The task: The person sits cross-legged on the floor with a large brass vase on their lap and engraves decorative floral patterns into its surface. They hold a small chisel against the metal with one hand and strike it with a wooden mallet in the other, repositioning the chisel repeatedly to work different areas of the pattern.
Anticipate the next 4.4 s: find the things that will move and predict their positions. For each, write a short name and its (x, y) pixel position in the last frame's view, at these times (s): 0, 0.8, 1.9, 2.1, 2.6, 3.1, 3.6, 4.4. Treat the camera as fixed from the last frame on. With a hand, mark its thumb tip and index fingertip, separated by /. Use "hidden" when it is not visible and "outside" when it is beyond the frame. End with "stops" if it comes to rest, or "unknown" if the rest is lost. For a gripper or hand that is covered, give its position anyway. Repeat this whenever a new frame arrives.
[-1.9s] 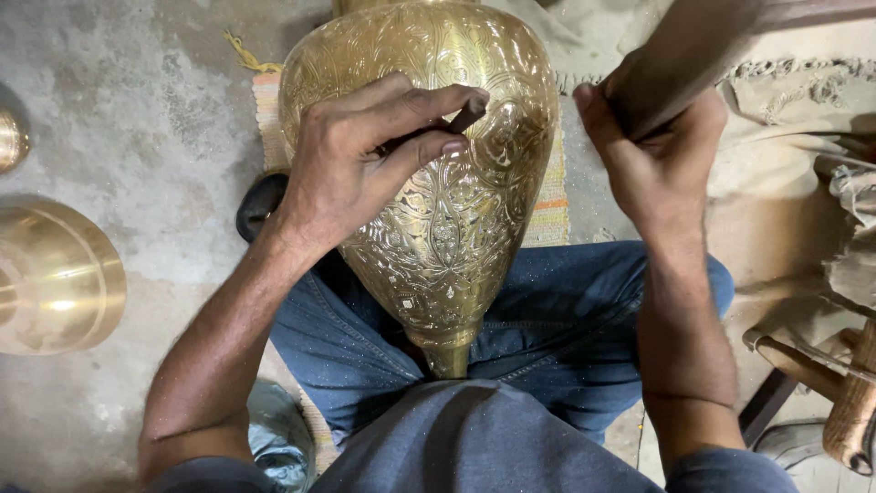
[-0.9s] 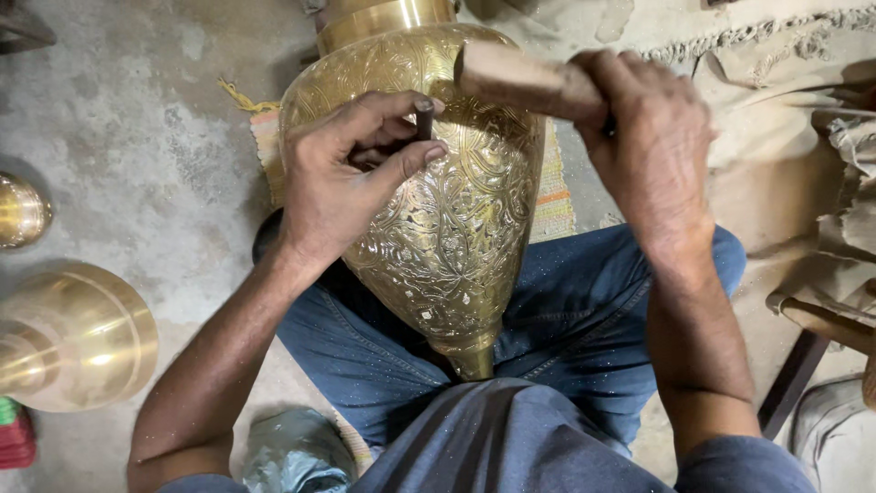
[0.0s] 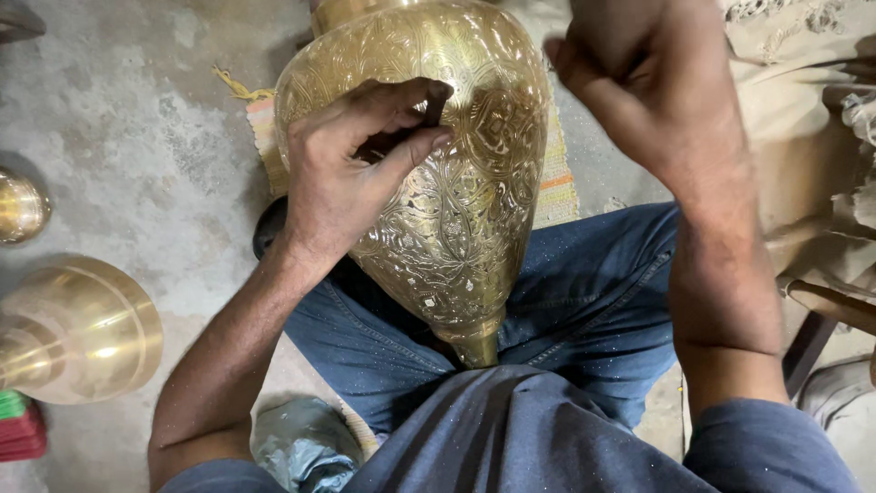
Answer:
wooden mallet: (613, 27) (601, 31) (529, 52) (521, 76) (530, 66) (576, 21) (599, 31) (521, 67)
left hand: (437, 139)/(421, 112) (438, 139)/(426, 114) (438, 139)/(430, 107) (439, 138)/(427, 113) (440, 137)/(433, 99) stops
right hand: (572, 64)/(588, 52) (565, 73)/(588, 42) (579, 63)/(591, 10) (576, 75)/(594, 51) (574, 79)/(578, 25) (567, 66)/(597, 50) (564, 71)/(588, 71) (573, 62)/(583, 43)

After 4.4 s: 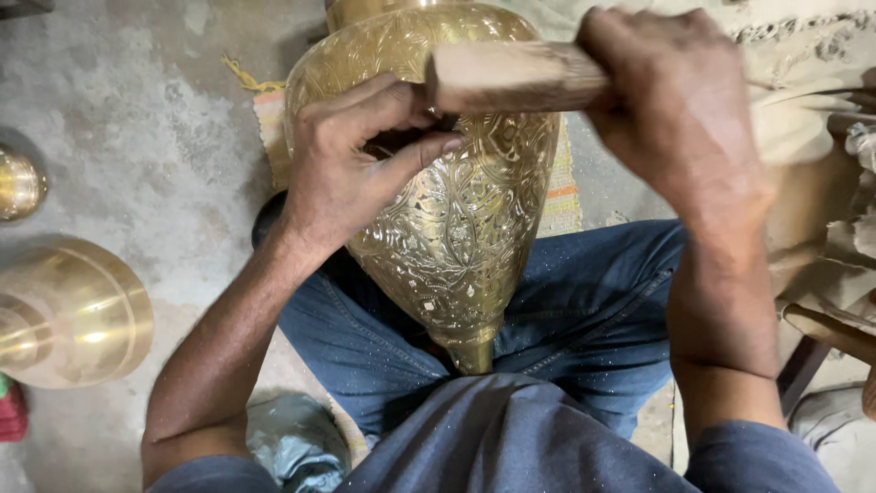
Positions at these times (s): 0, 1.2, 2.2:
wooden mallet: (534, 77) (630, 40) (553, 101)
right hand: (586, 75)/(598, 56) (601, 84)/(609, 68) (601, 95)/(608, 92)

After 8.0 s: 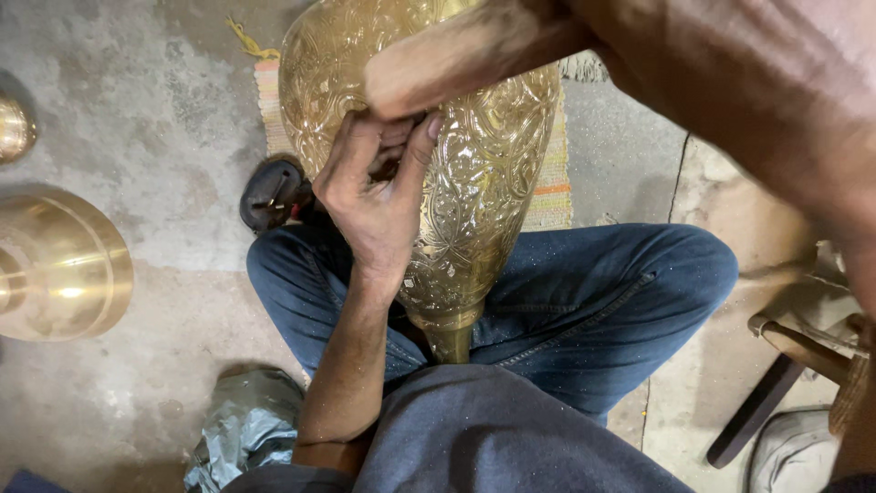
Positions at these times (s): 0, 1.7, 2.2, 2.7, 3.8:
small metal chisel: hidden (413, 109) (417, 117) (379, 54) (455, 88)
wooden mallet: (486, 49) (475, 14) (470, 33) (467, 27) outside
left hand: (433, 125)/(414, 113) (434, 133)/(403, 96) (431, 139)/(410, 105) (394, 76)/(376, 36) (453, 121)/(449, 68)
right hand: (580, 8)/(620, 20) (575, 27)/(625, 24) (558, 37)/(568, 10) (450, 135)/(526, 47) (568, 23)/(598, 11)

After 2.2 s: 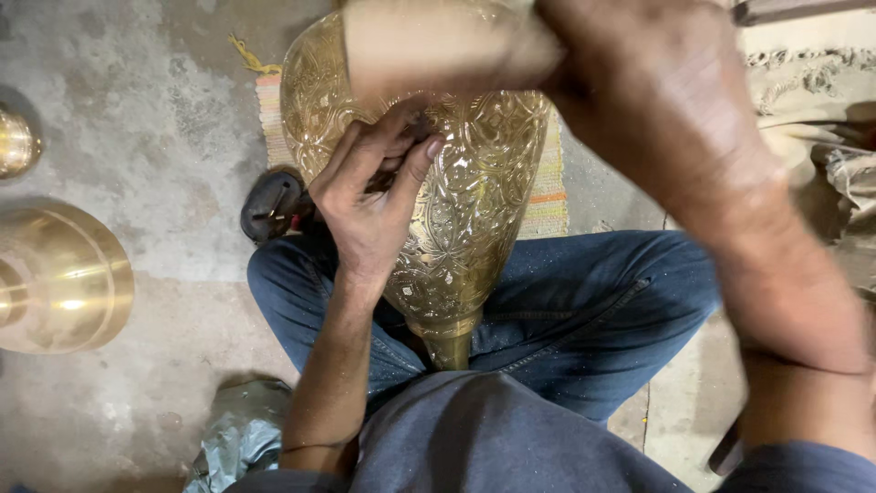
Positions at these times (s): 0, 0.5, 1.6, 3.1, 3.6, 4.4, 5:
small metal chisel: (415, 129) (377, 68) (451, 100) (464, 87) (471, 86) (474, 92) (476, 98)
wooden mallet: (465, 48) (462, 42) outside (547, 18) outside (556, 4) (579, 16)
left hand: (428, 149)/(408, 116) (392, 89)/(374, 51) (450, 132)/(445, 81) (462, 125)/(459, 74) (467, 123)/(464, 72) (463, 127)/(465, 79) (457, 142)/(459, 93)
right hand: (550, 51)/(559, 25) (447, 145)/(520, 60) (560, 38)/(588, 26) (614, 17)/outside (569, 14)/outside (538, 48)/(564, 28) (570, 30)/outside

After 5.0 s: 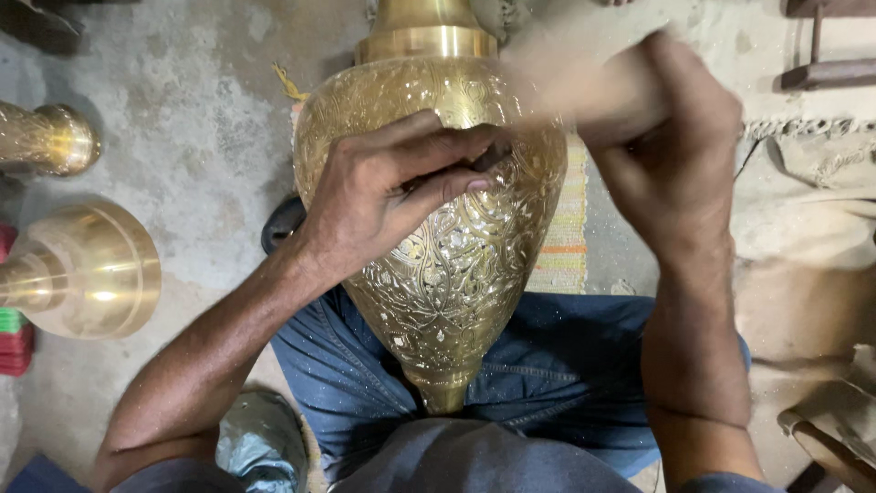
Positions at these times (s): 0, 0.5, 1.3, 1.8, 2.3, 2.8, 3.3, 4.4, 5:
small metal chisel: (490, 155) (493, 158) (482, 148) (476, 141) (471, 146) (473, 149) (469, 151) (472, 134) (473, 133)
wooden mallet: (595, 93) (677, 64) (536, 138) (537, 103) (570, 65) (547, 106) (546, 110) (559, 68) (614, 49)
left hand: (465, 197)/(473, 148) (473, 195)/(481, 148) (456, 201)/(465, 172) (463, 177)/(468, 124) (463, 180)/(465, 129) (467, 182)/(458, 151) (468, 180)/(466, 130) (460, 169)/(462, 120) (460, 169)/(464, 123)
right hand: (586, 105)/(619, 43) (574, 111)/(594, 113) (580, 104)/(595, 106) (563, 113)/(585, 94) (619, 50)/(631, 48) (586, 106)/(609, 98) (586, 98)/(600, 90) (617, 59)/(620, 47) (555, 106)/(577, 112)

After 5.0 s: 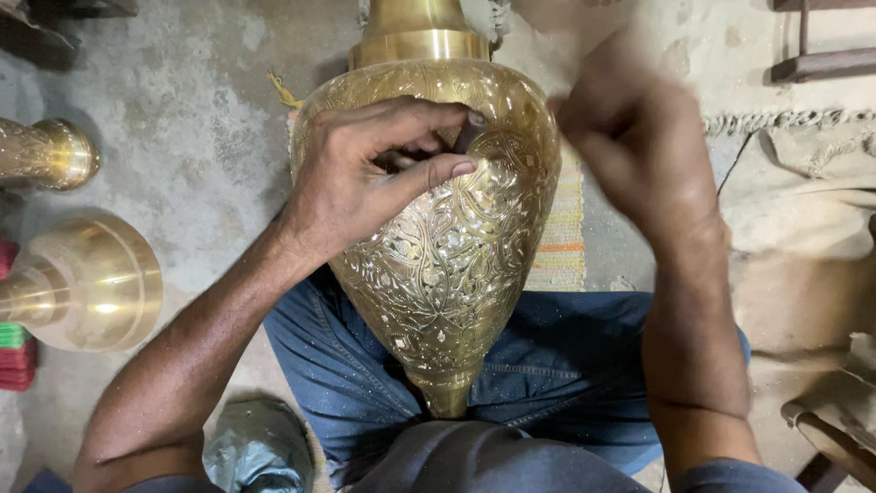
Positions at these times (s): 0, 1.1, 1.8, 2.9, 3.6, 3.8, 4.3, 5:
small metal chisel: (467, 134) (469, 139) (476, 130) (481, 131) (483, 136) (484, 137) (481, 145) (461, 111)
wooden mallet: (602, 48) (550, 90) (768, 60) (665, 55) (611, 64) (637, 64) (519, 104) (530, 53)
left hand: (456, 170)/(457, 125) (459, 170)/(459, 126) (464, 169)/(469, 120) (467, 170)/(472, 121) (468, 175)/(477, 124) (469, 176)/(480, 127) (470, 178)/(472, 133) (453, 147)/(460, 89)
right hand: (547, 105)/(569, 111) (590, 74)/(598, 62) (676, 35)/(741, 9) (582, 81)/(598, 86) (549, 107)/(559, 111) (562, 93)/(581, 94) (546, 101)/(572, 96) (570, 99)/(586, 35)

